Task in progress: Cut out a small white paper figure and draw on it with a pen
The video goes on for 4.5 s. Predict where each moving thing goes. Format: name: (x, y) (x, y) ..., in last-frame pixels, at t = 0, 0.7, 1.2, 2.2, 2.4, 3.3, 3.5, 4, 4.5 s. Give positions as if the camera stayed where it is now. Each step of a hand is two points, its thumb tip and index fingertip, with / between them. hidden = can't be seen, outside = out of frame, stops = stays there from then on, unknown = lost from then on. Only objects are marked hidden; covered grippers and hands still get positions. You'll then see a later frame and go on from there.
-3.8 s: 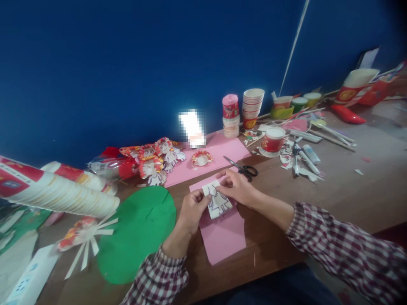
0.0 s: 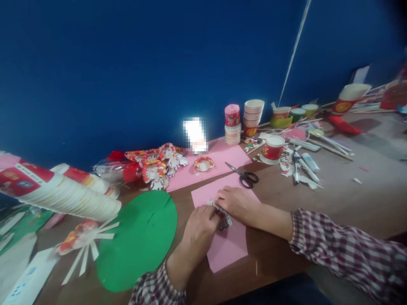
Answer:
black and silver pen: (296, 169) (296, 169) (293, 173) (282, 187) (257, 183) (230, 185) stops
right hand: (221, 205)/(220, 206) (232, 195)/(225, 193) (293, 169)/(295, 169) (279, 187)/(276, 182) (250, 183)/(255, 184) (223, 190)/(226, 194) stops

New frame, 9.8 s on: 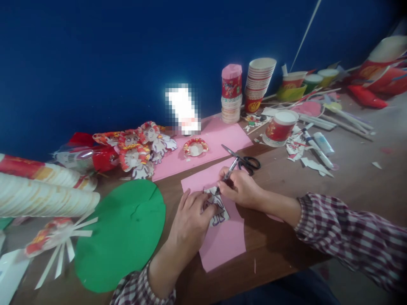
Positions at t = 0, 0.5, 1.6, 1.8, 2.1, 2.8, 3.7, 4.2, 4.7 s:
right hand: (221, 184)/(222, 185) (222, 178)/(220, 178) (225, 190)/(222, 190) (225, 190)/(222, 190) (225, 190)/(222, 190) (226, 191)/(223, 190) stops

